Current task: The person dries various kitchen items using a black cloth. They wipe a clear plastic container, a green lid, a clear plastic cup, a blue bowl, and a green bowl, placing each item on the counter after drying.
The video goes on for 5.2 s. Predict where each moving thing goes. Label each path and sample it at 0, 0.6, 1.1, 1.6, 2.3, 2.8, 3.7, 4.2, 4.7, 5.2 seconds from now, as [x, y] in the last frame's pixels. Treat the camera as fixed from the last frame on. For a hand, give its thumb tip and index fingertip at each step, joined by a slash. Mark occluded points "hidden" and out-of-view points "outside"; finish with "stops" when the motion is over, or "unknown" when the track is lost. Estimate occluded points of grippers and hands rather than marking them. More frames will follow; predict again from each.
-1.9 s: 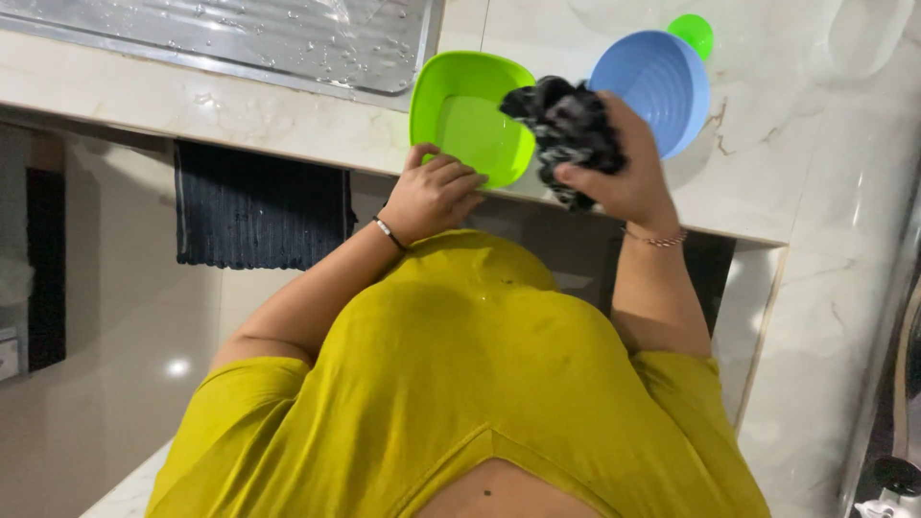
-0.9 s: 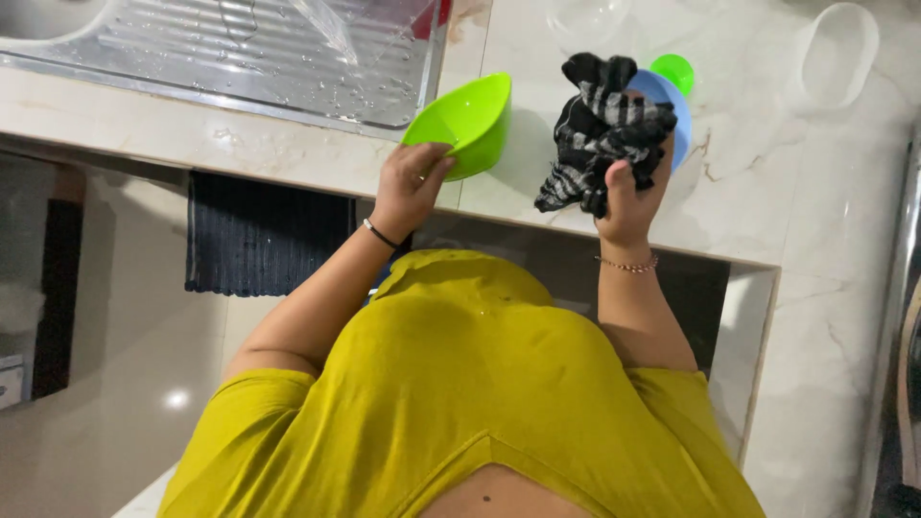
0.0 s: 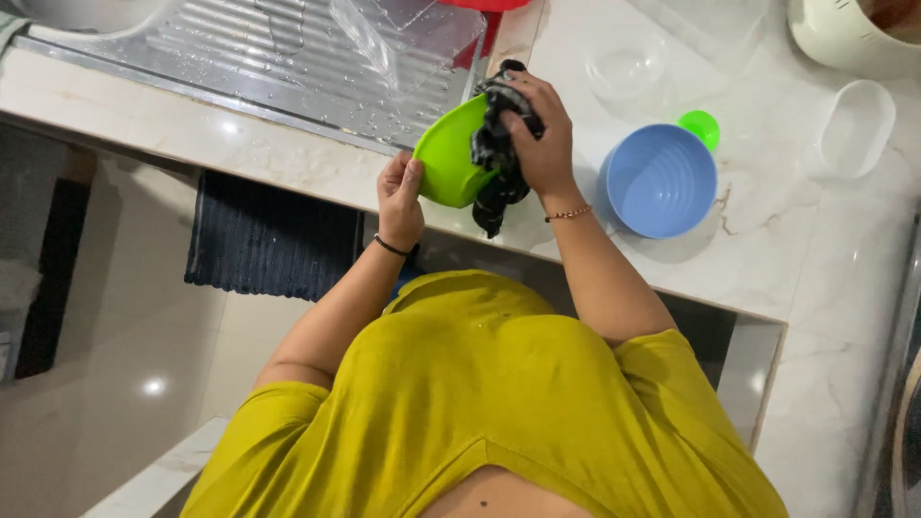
green square plastic bowl: [458, 151] [456, 162] [475, 160] [477, 153] [480, 144] [473, 142] [464, 152] [457, 134] [454, 114] [443, 126]
black striped cloth: [502, 144] [495, 150] [537, 144] [477, 155] [531, 127] [518, 119] [501, 119] [507, 150] [485, 160] [486, 135]
left hand: [415, 161]/[424, 173] [419, 172]/[422, 183] [423, 184]/[442, 167] [454, 161]/[462, 151] [442, 153]/[445, 162] [437, 157]/[444, 163] [435, 162]/[448, 151] [414, 145]/[428, 134] [406, 122]/[425, 113] [420, 127]/[438, 126]
right hand: [499, 118]/[498, 88] [474, 132]/[479, 98] [545, 111]/[538, 87] [469, 154]/[469, 122] [545, 92]/[543, 80] [511, 97]/[515, 71] [489, 99]/[496, 75] [524, 131]/[534, 103] [470, 199]/[465, 170] [477, 136]/[480, 92]

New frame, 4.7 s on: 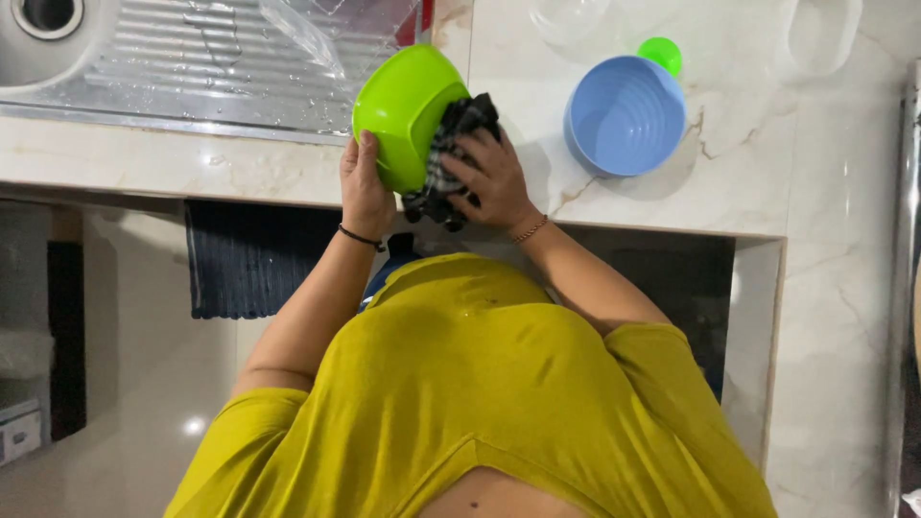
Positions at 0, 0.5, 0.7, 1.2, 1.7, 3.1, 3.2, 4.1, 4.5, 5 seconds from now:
green square plastic bowl: [409, 118] [398, 132] [404, 122] [411, 115] [401, 89] [750, 155] stops
black striped cloth: [452, 158] [444, 135] [459, 143] [455, 165] [447, 164] [453, 178] [464, 186] [548, 190] stops
left hand: [364, 134]/[383, 120] [378, 136]/[398, 132] [355, 127]/[372, 115] [338, 123]/[382, 104] [357, 111]/[375, 100] [619, 505]/[642, 488] [605, 501]/[630, 483] outside outside outside
right hand: [444, 200]/[433, 172] [434, 138]/[429, 93] [461, 130]/[472, 86] [439, 212]/[448, 168] [445, 187]/[454, 148] [463, 180]/[458, 151] [471, 181]/[469, 154] [553, 166]/[566, 145] stops

